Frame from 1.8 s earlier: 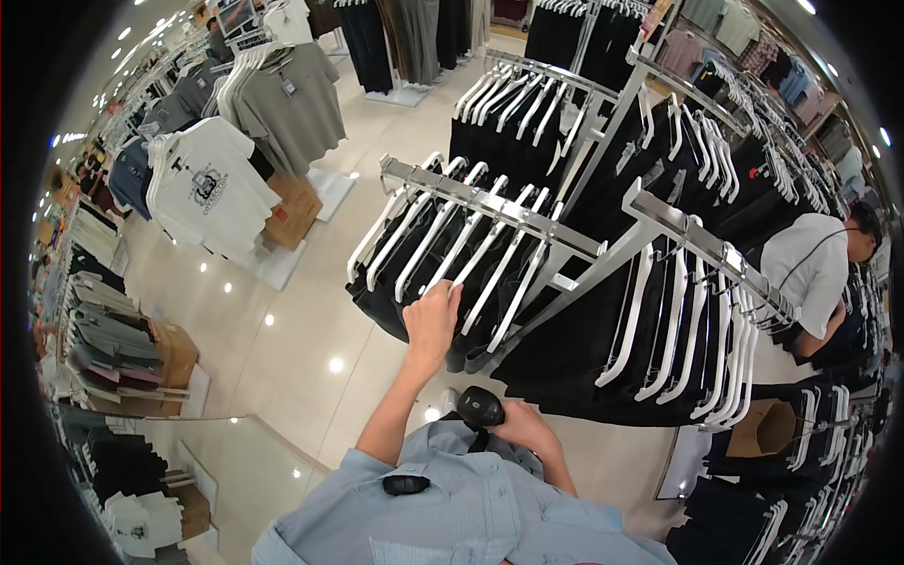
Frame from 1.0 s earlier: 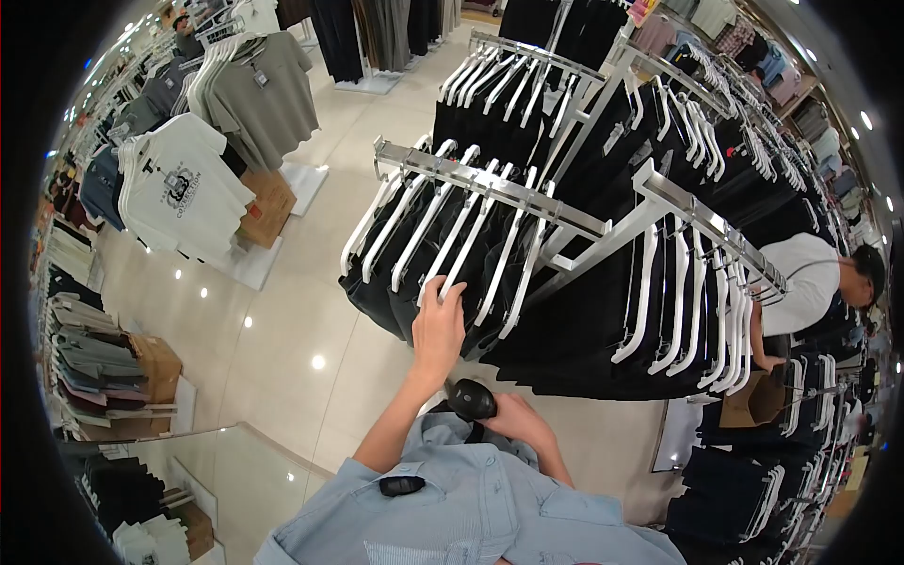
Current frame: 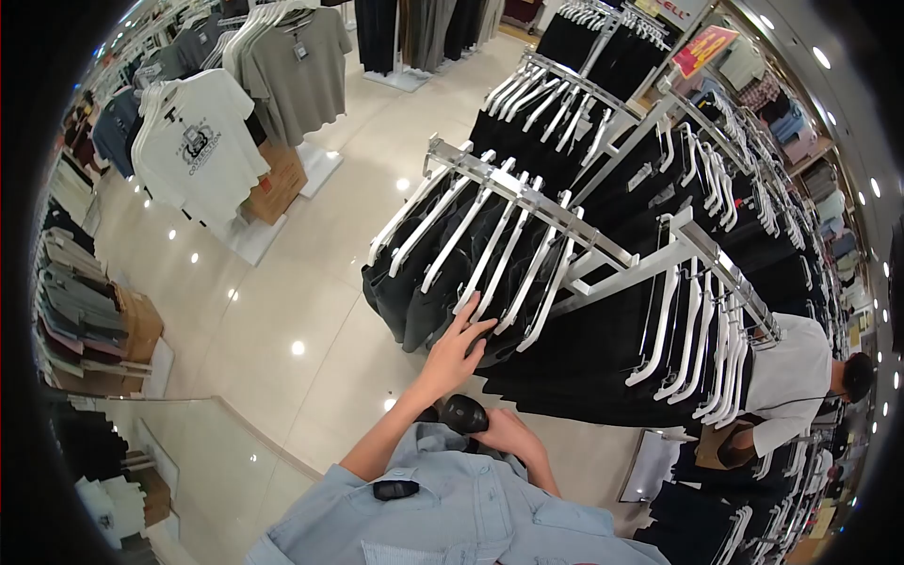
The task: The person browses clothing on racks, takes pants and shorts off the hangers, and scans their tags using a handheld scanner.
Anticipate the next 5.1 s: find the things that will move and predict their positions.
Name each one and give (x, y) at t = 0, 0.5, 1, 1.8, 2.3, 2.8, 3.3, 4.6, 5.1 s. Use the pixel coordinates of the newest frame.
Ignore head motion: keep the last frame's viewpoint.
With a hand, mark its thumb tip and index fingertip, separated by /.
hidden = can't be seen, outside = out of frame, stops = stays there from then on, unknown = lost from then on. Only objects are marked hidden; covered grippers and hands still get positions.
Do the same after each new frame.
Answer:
black handheld barcode scanner: (463, 414) (491, 415) (498, 428) (506, 446) (479, 457) (452, 509) (461, 545) (567, 484) (562, 486)
left hand: (482, 344)/(493, 321) (502, 397)/(503, 392) (511, 418)/(506, 417) (512, 428)/(508, 429) (480, 443)/(476, 444) (441, 500)/(442, 500) (454, 542)/(450, 539) (575, 473)/(572, 471) (568, 475)/(565, 472)
right hand: (471, 433)/(475, 423) (481, 428)/(487, 419) (484, 448)/(483, 438) (492, 463)/(491, 453) (468, 477)/(469, 470) (447, 525)/(454, 517) (459, 556)/(464, 552) (560, 498)/(558, 491) (556, 501)/(555, 494)

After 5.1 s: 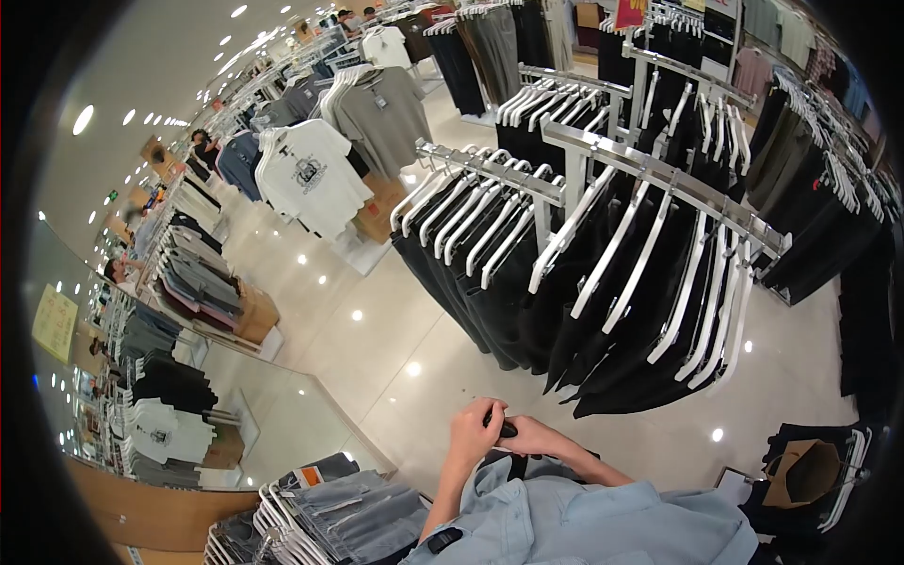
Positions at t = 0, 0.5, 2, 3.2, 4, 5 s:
black handheld barcode scanner: (500, 425) (480, 431) (336, 439) (381, 281) (347, 226) (372, 179)
left hand: (496, 404)/(501, 406) (475, 412)/(479, 414) (324, 424)/(331, 428) (398, 242)/(402, 235) (342, 215)/(351, 215) (374, 167)/(380, 169)
right hand: (492, 443)/(504, 443) (473, 447)/(480, 442) (338, 451)/(347, 448) (368, 286)/(380, 296) (344, 231)/(354, 236) (365, 184)/(374, 191)

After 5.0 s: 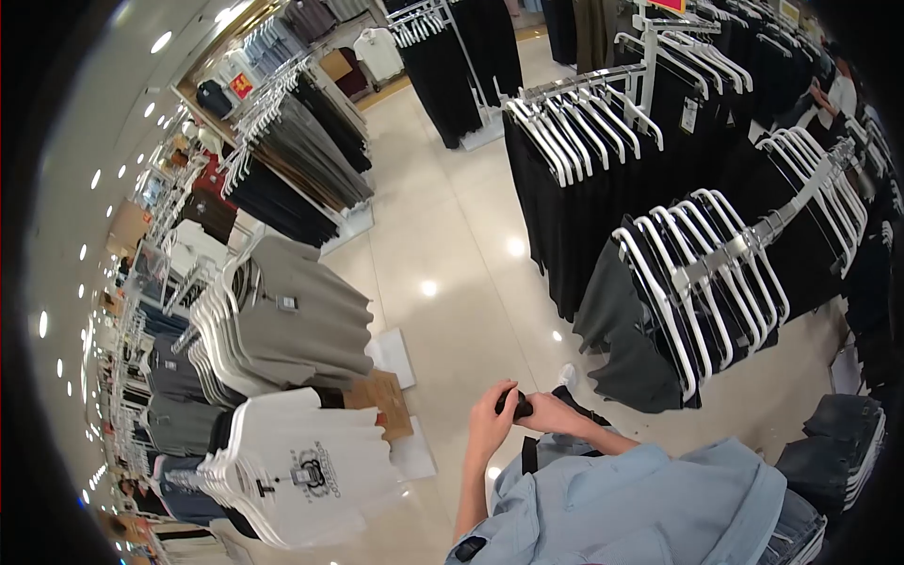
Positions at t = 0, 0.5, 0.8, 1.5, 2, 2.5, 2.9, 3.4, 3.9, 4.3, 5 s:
black handheld barcode scanner: (516, 405) (558, 312) (577, 300) (584, 266) (568, 215) (573, 227) (571, 226) (608, 219) (601, 223) (592, 218) (571, 155)
black shorts on white hanger: (534, 191) (534, 191) (534, 191) (534, 191) (532, 179) (531, 181) (529, 179) (518, 210) (519, 202) (528, 197) (541, 190)
left hand: (512, 391)/(512, 383) (565, 292)/(558, 279) (588, 277)/(574, 249) (567, 214)/(558, 215) (542, 225)/(546, 219) (547, 232)/(552, 227) (548, 233)/(549, 230) (496, 232)/(495, 231) (513, 249)/(521, 242) (531, 252)/(529, 251) (532, 246)/(525, 247)
right hand: (514, 421)/(523, 414) (548, 332)/(557, 335) (565, 319)/(575, 326) (572, 273)/(581, 282) (553, 217)/(555, 226) (555, 228)/(565, 229) (553, 227)/(555, 232) (591, 219)/(594, 221) (582, 223)/(585, 224) (572, 221)/(576, 222) (554, 160)/(562, 161)

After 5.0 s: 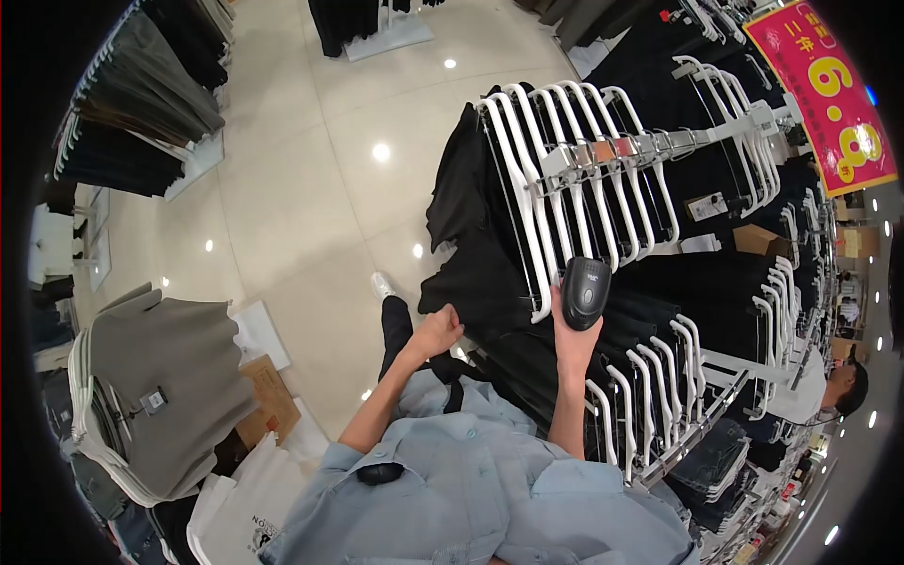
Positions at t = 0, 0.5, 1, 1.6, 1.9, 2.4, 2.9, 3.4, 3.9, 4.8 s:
black handheld barcode scanner: (583, 291) (577, 290) (572, 324) (576, 380) (565, 392) (566, 392) (534, 398) (528, 407) (520, 410) (520, 404)
black shorts on white hanger: (480, 233) (479, 205) (504, 221) (508, 312) (496, 388) (460, 440) (464, 454) (455, 457) stops
left hand: (461, 327)/(450, 323) (524, 214)/(512, 176) (538, 217)/(533, 186) (486, 268)/(482, 243) (473, 394)/(462, 374) outside/(382, 564) outside outside outside outside
right hand: (554, 289)/(561, 287) (549, 289)/(555, 284) (548, 326)/(551, 324) (553, 390)/(555, 381) (541, 411)/(542, 397) (542, 418)/(544, 398) (517, 424)/(525, 390) (523, 429)/(526, 414) (517, 434)/(518, 420) (513, 427)/(515, 414)

